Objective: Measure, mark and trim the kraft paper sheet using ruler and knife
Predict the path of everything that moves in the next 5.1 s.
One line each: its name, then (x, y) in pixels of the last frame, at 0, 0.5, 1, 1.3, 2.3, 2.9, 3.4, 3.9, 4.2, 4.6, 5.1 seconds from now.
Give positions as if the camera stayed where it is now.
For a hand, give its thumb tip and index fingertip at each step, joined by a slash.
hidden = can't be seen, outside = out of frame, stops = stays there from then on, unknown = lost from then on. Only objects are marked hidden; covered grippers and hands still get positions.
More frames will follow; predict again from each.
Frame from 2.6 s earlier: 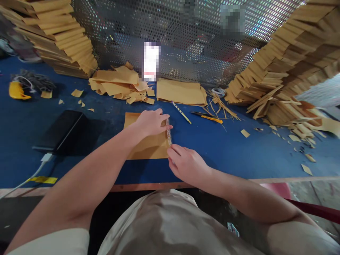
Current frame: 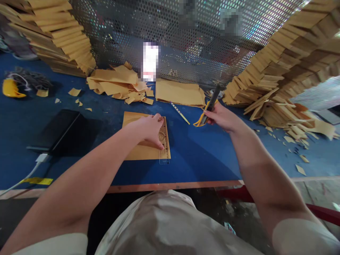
yellow and black utility knife: (209, 108) (177, 122) (174, 108) (176, 98) (176, 127) (195, 124) (198, 116) stops
right hand: (202, 112)/(203, 113) (170, 131)/(175, 121) (169, 118)/(173, 110) (170, 109)/(175, 100) (172, 140)/(172, 129) (190, 132)/(190, 126) (200, 119)/(203, 119) (165, 141)/(163, 136) (167, 141)/(166, 138) (168, 144)/(169, 136) (166, 144)/(165, 136)

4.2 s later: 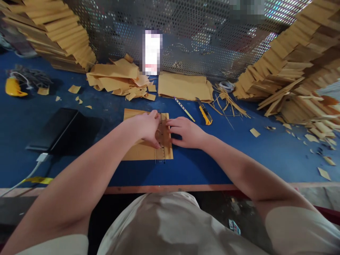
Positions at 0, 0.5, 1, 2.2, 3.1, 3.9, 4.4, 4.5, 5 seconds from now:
left hand: (158, 150)/(162, 120) (158, 150)/(162, 119) (164, 150)/(166, 121) (164, 149)/(166, 122) (164, 148)/(165, 121) (163, 151)/(167, 121) (162, 154)/(166, 116) stops

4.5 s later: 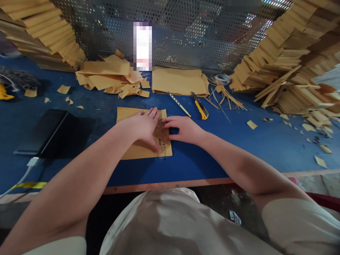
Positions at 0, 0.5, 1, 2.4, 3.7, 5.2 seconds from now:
right hand: (165, 138)/(162, 131) (166, 138)/(162, 130) (166, 138)/(162, 130) (165, 138)/(162, 130) (164, 112)/(166, 116) (164, 114)/(166, 119)

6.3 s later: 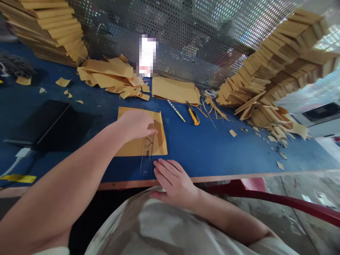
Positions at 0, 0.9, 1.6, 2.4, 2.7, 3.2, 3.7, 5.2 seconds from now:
clear plastic ruler: (148, 147) (177, 137) (166, 132) (163, 133) (159, 134) (158, 134) (156, 135) (156, 136)
yellow and black utility knife: (193, 114) (193, 114) (193, 114) (193, 114) (193, 114) (193, 114) (193, 114) (168, 114)
left hand: (155, 133)/(150, 126) (148, 115)/(153, 108) (153, 122)/(161, 122) (160, 132)/(159, 123) (159, 132)/(159, 124) (160, 145)/(159, 123) (157, 147)/(158, 125) (157, 147)/(157, 125)
right hand: (152, 190)/(154, 171) (185, 166)/(184, 174) (168, 153)/(164, 142) (165, 150)/(161, 136) (162, 151)/(160, 135) (161, 151)/(160, 134) (175, 129)/(173, 119) (167, 113)/(169, 108)

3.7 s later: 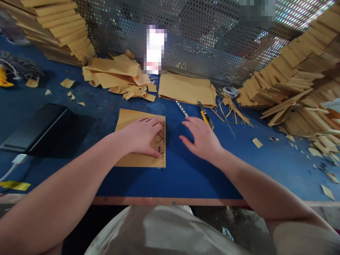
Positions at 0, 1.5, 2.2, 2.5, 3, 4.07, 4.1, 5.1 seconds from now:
clear plastic ruler: (159, 142) (158, 144) (159, 142) (159, 143) (155, 143) (153, 146) (152, 147) (156, 152)
yellow and black utility knife: (206, 116) (175, 120) (175, 95) (182, 98) (173, 118) (197, 128) (199, 128) (208, 129)
kraft paper sheet: (141, 140) (141, 140) (141, 140) (141, 140) (141, 140) (141, 140) (141, 140) (143, 146)
left hand: (159, 157)/(162, 130) (159, 157)/(161, 130) (160, 157)/(160, 129) (160, 157)/(163, 128) (156, 157)/(161, 130) (157, 156)/(164, 144) (158, 153)/(165, 138) (151, 141)/(159, 127)
right hand: (181, 136)/(181, 124) (172, 118)/(176, 112) (170, 95)/(174, 92) (176, 98)/(180, 95) (171, 120)/(173, 115) (187, 128)/(190, 120) (189, 125)/(192, 118) (169, 147)/(161, 147)

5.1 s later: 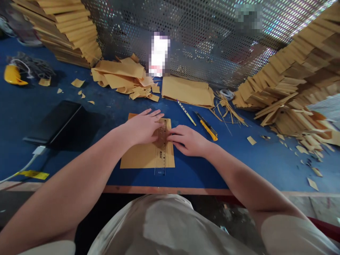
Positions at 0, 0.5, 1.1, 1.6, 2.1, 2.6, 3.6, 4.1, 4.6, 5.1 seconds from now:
clear plastic ruler: (161, 147) (160, 147) (165, 146) (167, 144) stops
left hand: (156, 137)/(163, 125) (157, 145)/(161, 121) (166, 155)/(166, 121) (168, 154)/(167, 121) (168, 155)/(167, 121) (166, 158)/(167, 121) (167, 157)/(167, 120) (167, 157)/(167, 120) stops
right hand: (173, 142)/(166, 143) (168, 151)/(169, 149) (168, 151)/(167, 141) (169, 152)/(169, 139) (170, 151)/(170, 140) stops

